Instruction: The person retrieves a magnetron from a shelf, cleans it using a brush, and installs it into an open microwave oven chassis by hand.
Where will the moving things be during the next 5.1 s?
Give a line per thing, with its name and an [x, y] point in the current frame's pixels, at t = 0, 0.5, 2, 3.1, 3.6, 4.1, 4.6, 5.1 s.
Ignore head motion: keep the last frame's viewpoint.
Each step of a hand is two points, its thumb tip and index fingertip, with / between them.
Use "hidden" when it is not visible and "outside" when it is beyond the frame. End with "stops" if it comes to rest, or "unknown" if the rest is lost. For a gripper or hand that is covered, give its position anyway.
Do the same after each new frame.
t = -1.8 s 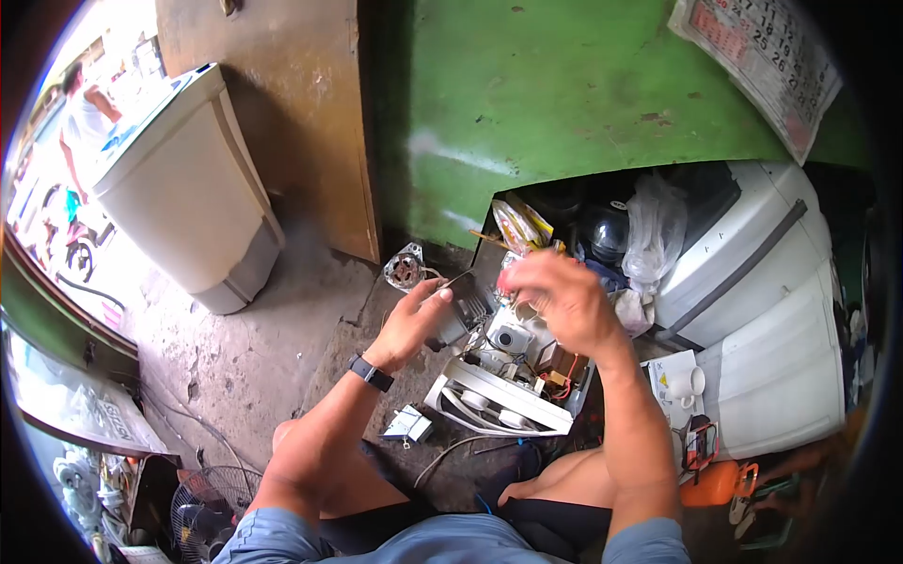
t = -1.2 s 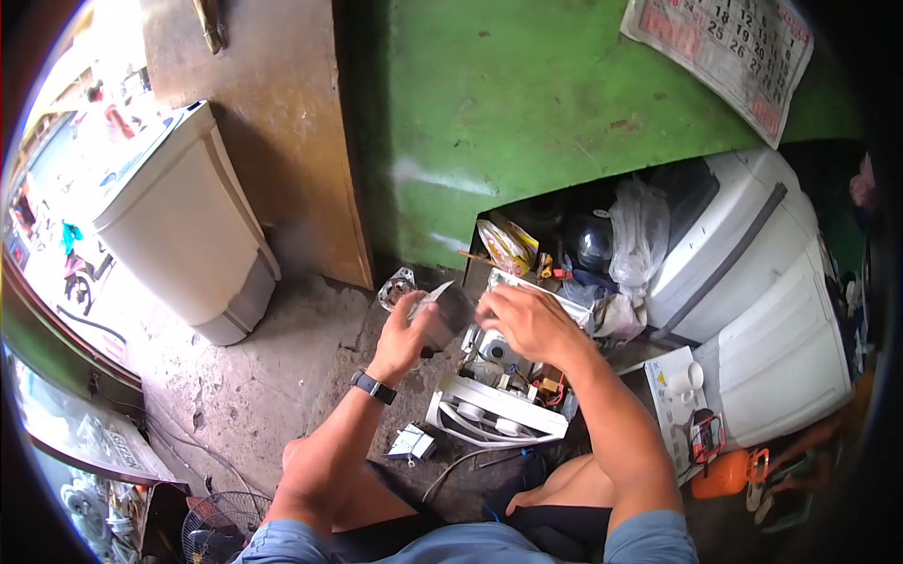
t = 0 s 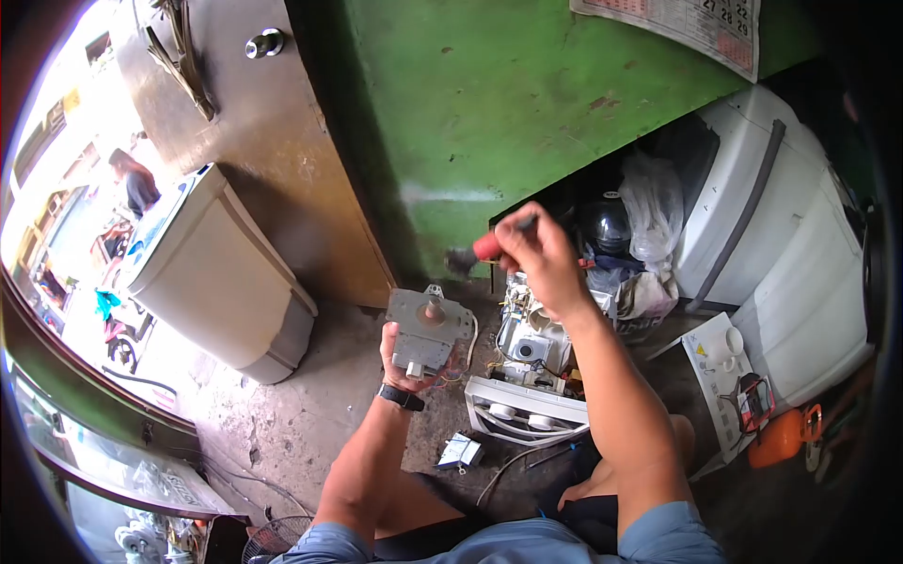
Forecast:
gray metal magnetron: [427, 331] [426, 328] [448, 316] [406, 305] [352, 316] [365, 343] [398, 347] [468, 362]
red-handled brush: [487, 247] [495, 262] [481, 271] [459, 315] [436, 383] [409, 448] [417, 448] [437, 449]
left hand: [392, 318]/[434, 305] [398, 316]/[438, 304] [436, 317]/[447, 294] [366, 316]/[411, 289] [316, 325]/[349, 290] [337, 343]/[363, 321] [382, 345]/[398, 340] [457, 350]/[468, 346]
right hand: [490, 239]/[496, 245] [498, 252]/[508, 251] [477, 265]/[493, 261] [453, 308]/[465, 308] [431, 391]/[438, 385] [409, 454]/[406, 447] [422, 461]/[416, 441] [494, 394]/[460, 372]

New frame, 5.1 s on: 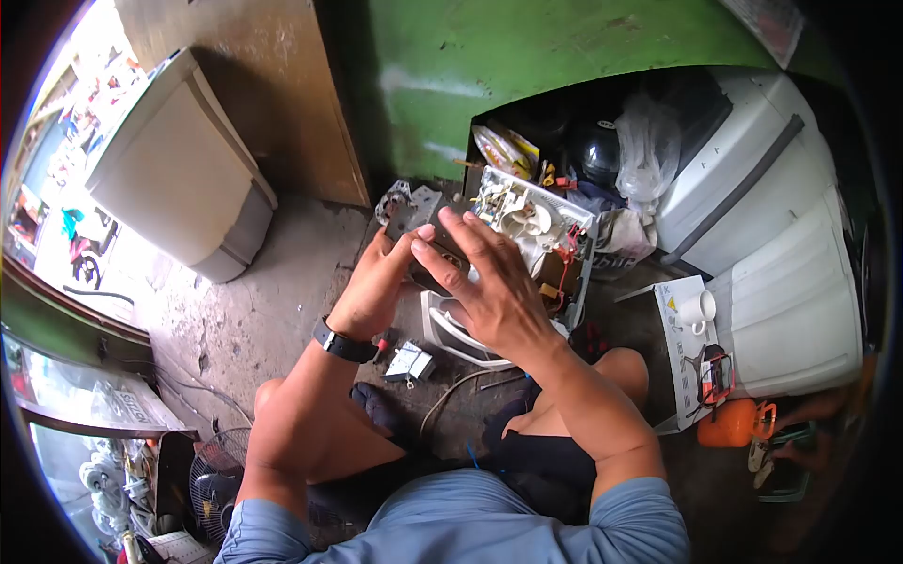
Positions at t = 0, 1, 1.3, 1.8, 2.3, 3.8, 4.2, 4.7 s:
gray metal magnetron: [430, 243] [516, 199] [508, 205] [508, 216] [509, 211] [511, 221] stops
left hand: [419, 226]/[432, 227] [492, 242]/[493, 192] [485, 241]/[485, 203] [471, 251]/[479, 208] [473, 254]/[475, 211] [470, 258]/[475, 243] [469, 259]/[478, 243] [466, 250]/[473, 232]
right hand: [456, 287]/[419, 247] [530, 209]/[546, 187] [506, 219]/[526, 191] [507, 223]/[525, 199] [520, 216]/[531, 195] [499, 241]/[521, 202] [498, 246]/[519, 205] [499, 251]/[513, 203]

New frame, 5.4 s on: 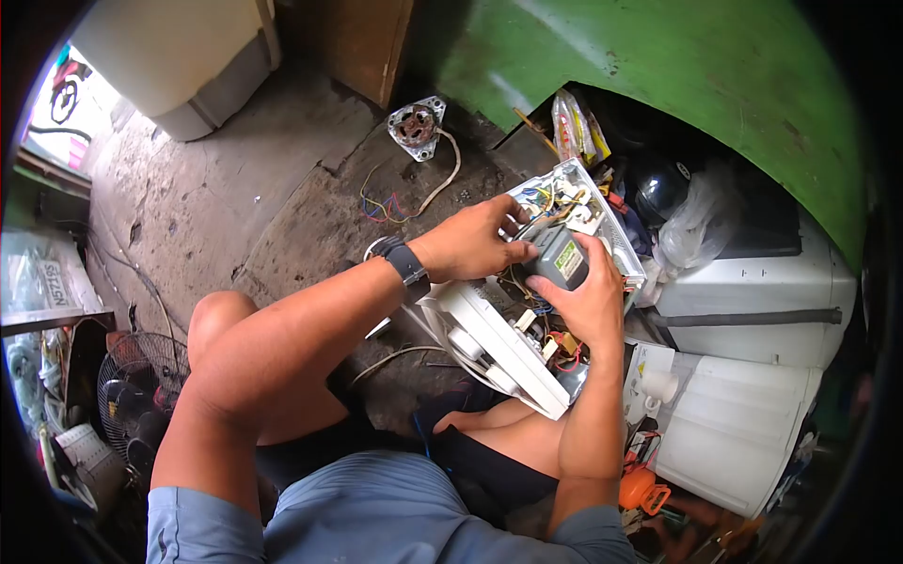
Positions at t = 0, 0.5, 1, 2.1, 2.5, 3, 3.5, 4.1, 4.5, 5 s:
gray metal magnetron: [556, 258] [558, 255] [555, 256] [556, 266] [559, 263] [576, 257] stops
left hand: [528, 250]/[520, 220] [537, 260]/[533, 221] [525, 255]/[534, 218] [546, 244]/[522, 230] [551, 245]/[530, 242] [554, 245]/[527, 234] [548, 246]/[522, 231] [541, 251]/[523, 229] [544, 246]/[522, 229] [549, 248]/[526, 226]
right hand: [536, 280]/[578, 236] [538, 281]/[583, 235] [544, 282]/[579, 227] [546, 292]/[581, 238] [560, 294]/[592, 244] [571, 308]/[601, 268] [577, 305]/[598, 262] [578, 301]/[594, 268] [573, 298]/[592, 263] [567, 303]/[590, 263]

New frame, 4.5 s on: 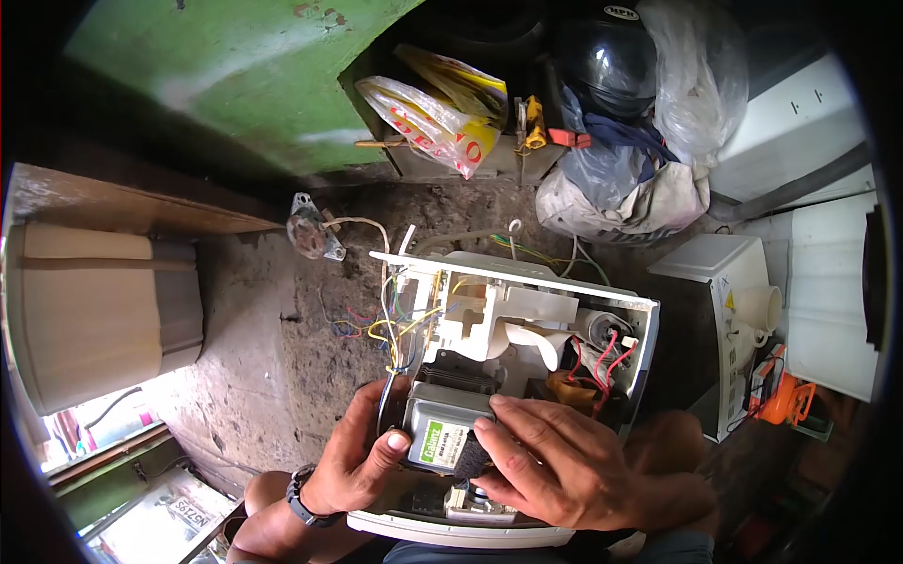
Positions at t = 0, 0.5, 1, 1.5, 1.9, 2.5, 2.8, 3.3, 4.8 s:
left hand: [403, 439]/[399, 381] [409, 441]/[399, 378] [407, 439]/[396, 374] [403, 438]/[403, 377] [401, 439]/[403, 382] [414, 448]/[409, 378] [413, 446]/[409, 377] [305, 504]/[294, 447] outside
right hand: [487, 474]/[489, 424] [489, 473]/[489, 421] [487, 471]/[487, 419] [482, 467]/[474, 418] [476, 469]/[461, 420] [494, 471]/[500, 411] [494, 468]/[499, 407] [531, 507]/[561, 488] outside

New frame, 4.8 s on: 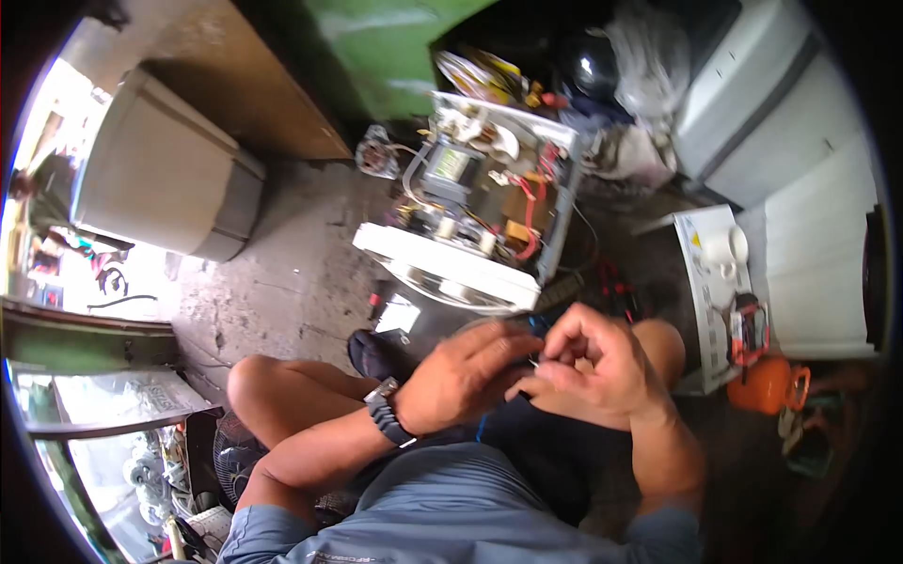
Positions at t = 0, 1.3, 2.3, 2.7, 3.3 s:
blue-handled screwdriver: hidden hidden hidden [616, 377] [705, 309]
left hand: [525, 380]/[536, 346] [376, 152]/[378, 170] [359, 177]/[366, 182] [357, 242]/[354, 239] [392, 312]/[407, 326]
right hand: [541, 370]/[556, 355] [596, 261]/[611, 261] [592, 306]/[600, 291] [610, 371]/[624, 371] [692, 314]/[720, 293]

